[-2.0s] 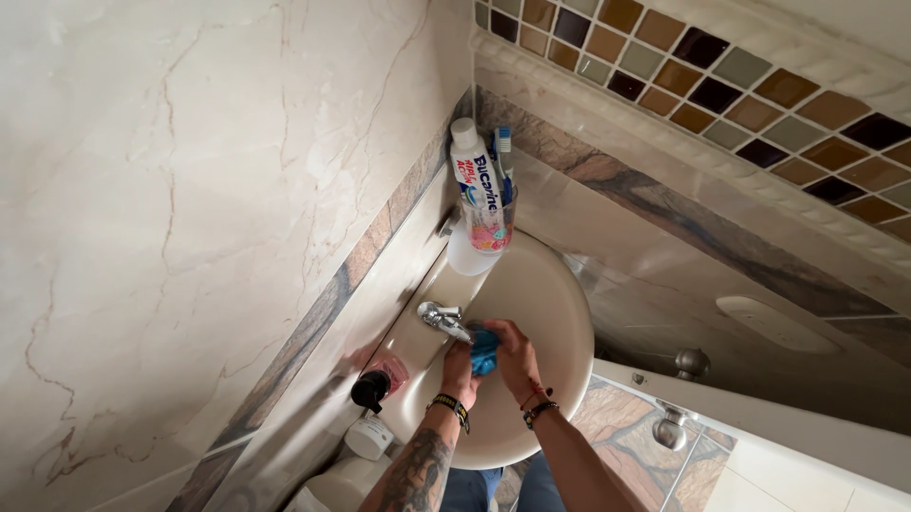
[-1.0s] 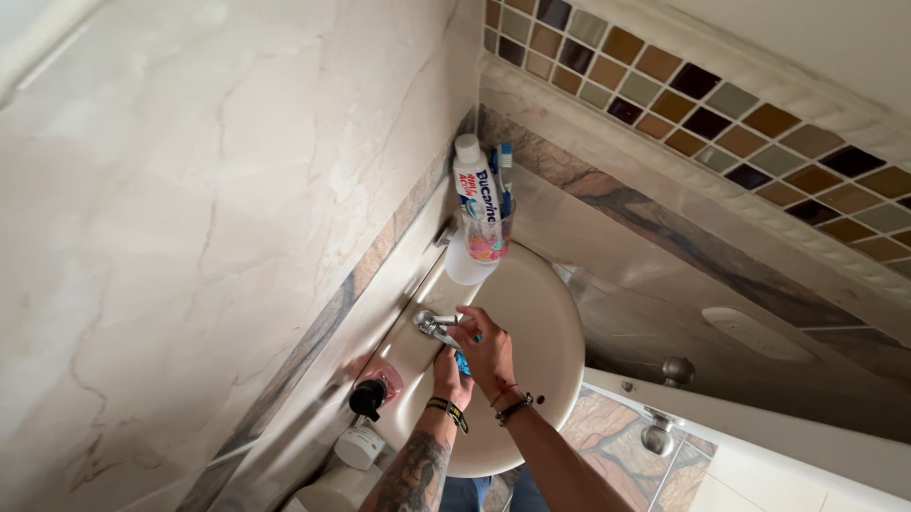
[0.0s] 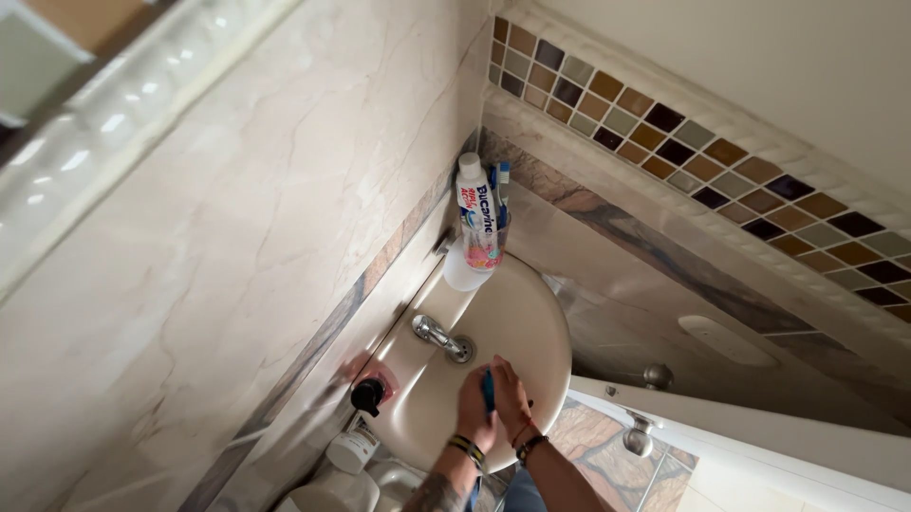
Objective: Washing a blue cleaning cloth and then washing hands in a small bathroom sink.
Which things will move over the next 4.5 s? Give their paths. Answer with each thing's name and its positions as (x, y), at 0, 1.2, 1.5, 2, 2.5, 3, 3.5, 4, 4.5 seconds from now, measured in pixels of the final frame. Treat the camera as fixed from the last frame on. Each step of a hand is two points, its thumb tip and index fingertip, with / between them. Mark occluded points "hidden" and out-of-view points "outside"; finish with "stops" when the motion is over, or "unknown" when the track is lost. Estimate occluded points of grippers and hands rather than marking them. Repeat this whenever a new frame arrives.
blue cleaning cloth: (488, 390) (496, 397) (505, 386) (502, 385) (531, 361) (519, 352) (498, 346) (484, 378) (494, 385)
left hand: (477, 371)/(489, 366) (479, 361)/(494, 339) (490, 358)/(499, 335) (484, 360)/(477, 334) (496, 335)/(475, 307) (480, 342)/(511, 345) (477, 336)/(504, 351) (458, 345)/(495, 334) (475, 340)/(492, 346)
right hand: (495, 365)/(495, 356) (506, 414)/(500, 367) (520, 379)/(502, 347) (509, 374)/(492, 344) (519, 357)/(510, 348) (503, 331)/(501, 359) (497, 329)/(491, 340) (490, 365)/(475, 339) (495, 373)/(485, 338)

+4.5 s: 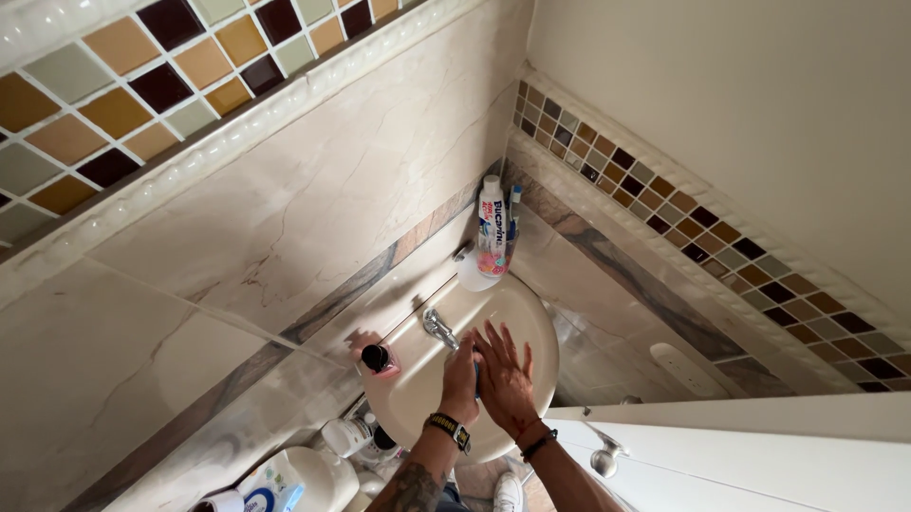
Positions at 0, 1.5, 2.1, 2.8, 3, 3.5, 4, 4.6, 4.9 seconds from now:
blue cleaning cloth: (475, 373) (454, 359) hidden hidden hidden hidden hidden hidden hidden
left hand: (466, 334)/(479, 343) (464, 354)/(462, 370) (460, 372)/(460, 381) (455, 365)/(454, 371) (450, 356)/(450, 375) (443, 362)/(441, 370) (486, 384)/(475, 378) (488, 434)/(492, 421) (491, 424)/(499, 402)
right hand: (478, 358)/(475, 329) (466, 297)/(452, 307) (458, 302)/(447, 313) (458, 382)/(462, 375) (441, 370)/(430, 333) (445, 385)/(450, 367) (498, 387)/(494, 365) (482, 389)/(492, 370) (464, 392)/(489, 365)

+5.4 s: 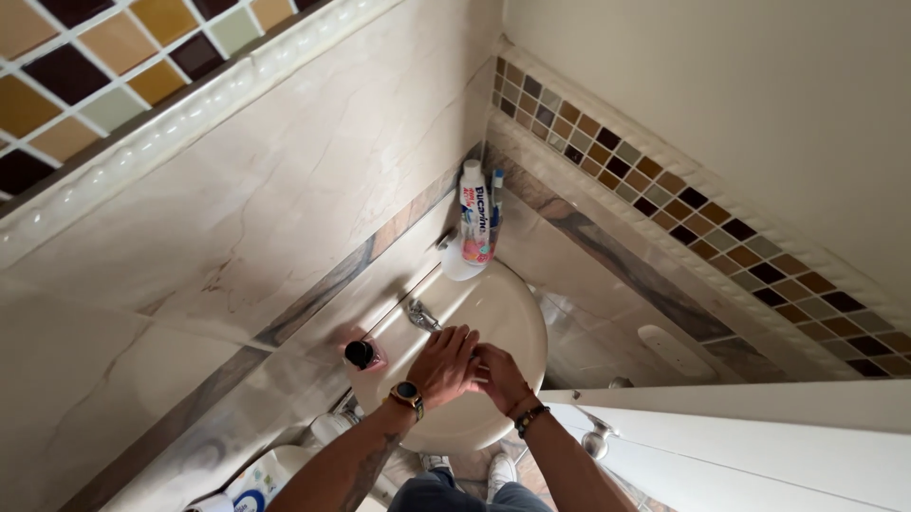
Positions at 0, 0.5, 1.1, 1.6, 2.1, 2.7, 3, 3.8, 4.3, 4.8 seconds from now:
blue cleaning cloth: hidden (472, 353) (463, 344) (474, 338) (487, 320) (491, 289) (484, 300) (464, 332) (478, 332) (467, 310)
left hand: (478, 365)/(474, 333) (475, 366)/(472, 325) (463, 344)/(466, 332) (474, 350)/(463, 312) (471, 364)/(476, 336) (427, 362)/(444, 353) (435, 347)/(447, 337) (437, 326)/(443, 300) (444, 325)/(451, 300) (439, 300)/(445, 272)
right hand: (481, 347)/(470, 352) (482, 336)/(476, 333) (484, 332)/(478, 325) (484, 322)/(468, 314) (476, 315)/(474, 304) (470, 278)/(466, 293) (462, 285)/(465, 317) (487, 333)/(483, 300) (471, 336)/(481, 307) (498, 313)/(508, 299)

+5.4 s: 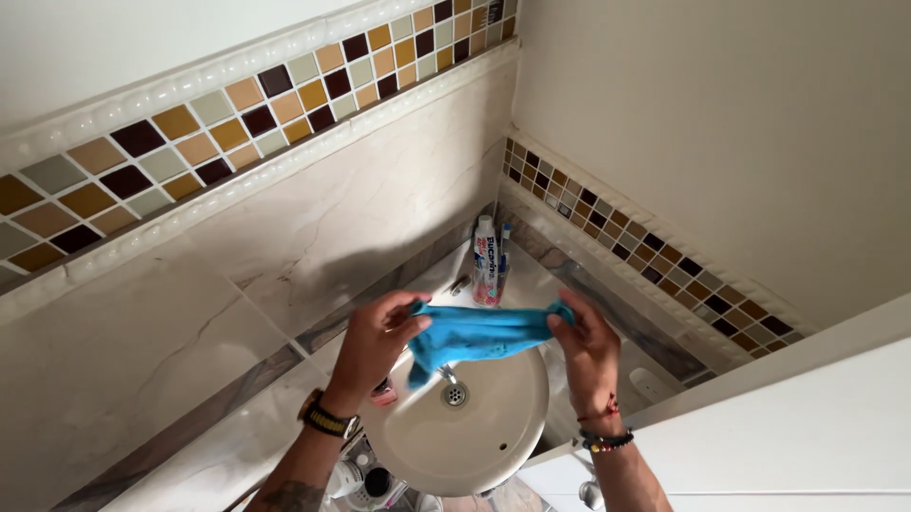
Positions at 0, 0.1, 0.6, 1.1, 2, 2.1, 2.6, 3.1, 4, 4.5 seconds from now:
blue cleaning cloth: (481, 334) (470, 334) (482, 347) (470, 347) (488, 339) (497, 337) (452, 377) (475, 405) (482, 397) hidden
left hand: (429, 321)/(428, 301) (401, 309)/(407, 295) (443, 318)/(435, 283) (453, 338)/(459, 297) (495, 381)/(486, 348) (488, 385)/(487, 387) (455, 360)/(474, 375) (472, 431)/(473, 417) (486, 417)/(470, 422) (466, 386)/(477, 352)
right hand: (552, 321)/(561, 294) (565, 321)/(570, 306) (536, 315)/(550, 305) (484, 348)/(494, 312) (520, 316)/(512, 303) (536, 298)/(531, 286) (489, 385)/(466, 362) (495, 408)/(483, 389) (471, 376)/(491, 374) (492, 373)/(496, 370)

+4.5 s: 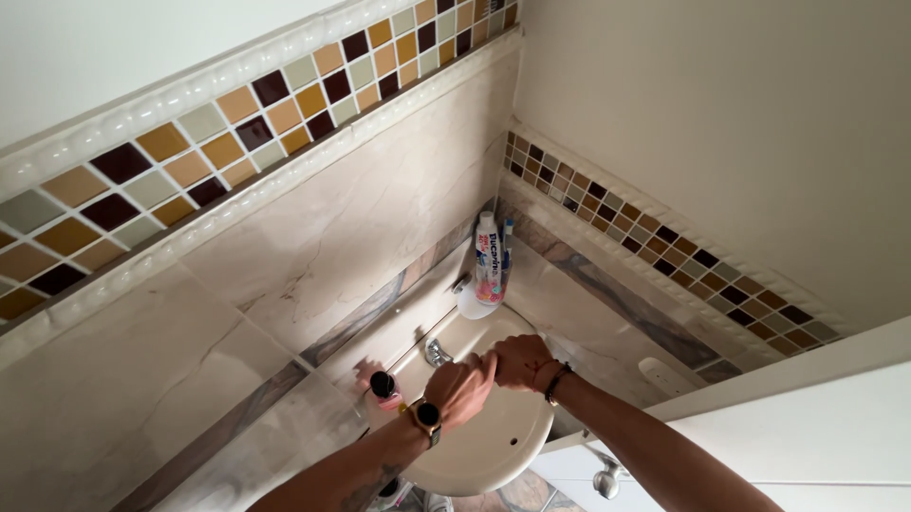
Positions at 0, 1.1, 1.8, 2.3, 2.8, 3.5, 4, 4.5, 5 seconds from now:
blue cleaning cloth: hidden (496, 382) (502, 372) (507, 365) (493, 377) (500, 380) (512, 371) (507, 370) (476, 383)
left hand: (474, 387)/(482, 352) (493, 368)/(493, 392) (494, 352)/(478, 373) (505, 376)/(500, 363) (489, 358)/(477, 380) (496, 360)/(482, 387) (513, 348)/(493, 366) (502, 351)/(488, 362) (470, 383)/(468, 367)
right hand: (499, 371)/(502, 368) (499, 369)/(505, 364) (492, 380)/(507, 375) (501, 380)/(503, 338) (509, 368)/(497, 342) (500, 389)/(513, 395) (490, 389)/(497, 387) (486, 386)/(493, 379) (483, 387)/(486, 371)

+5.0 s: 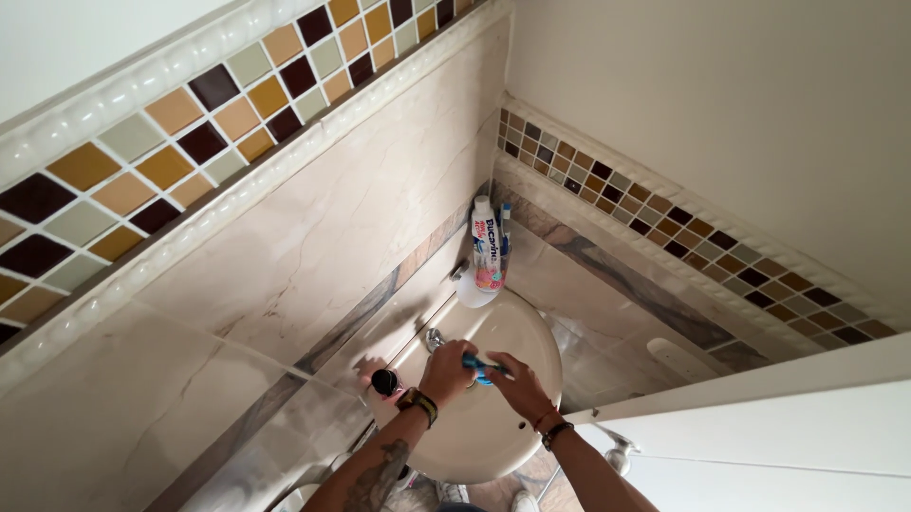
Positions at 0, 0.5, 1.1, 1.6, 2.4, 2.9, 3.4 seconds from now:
blue cleaning cloth: (481, 368) (486, 369) (476, 376) (490, 349) (473, 366) (498, 371) (540, 392)
left hand: (475, 369)/(472, 353) (488, 338)/(482, 346) (489, 344)/(484, 343) (465, 325)/(464, 321) (589, 443)/(584, 395) (497, 329)/(530, 303) (616, 437)/(623, 353)
right hand: (488, 372)/(491, 355) (485, 378)/(497, 347) (492, 367)/(499, 344) (541, 354)/(525, 340) (514, 363)/(492, 366) (502, 345)/(493, 327) (577, 381)/(559, 346)

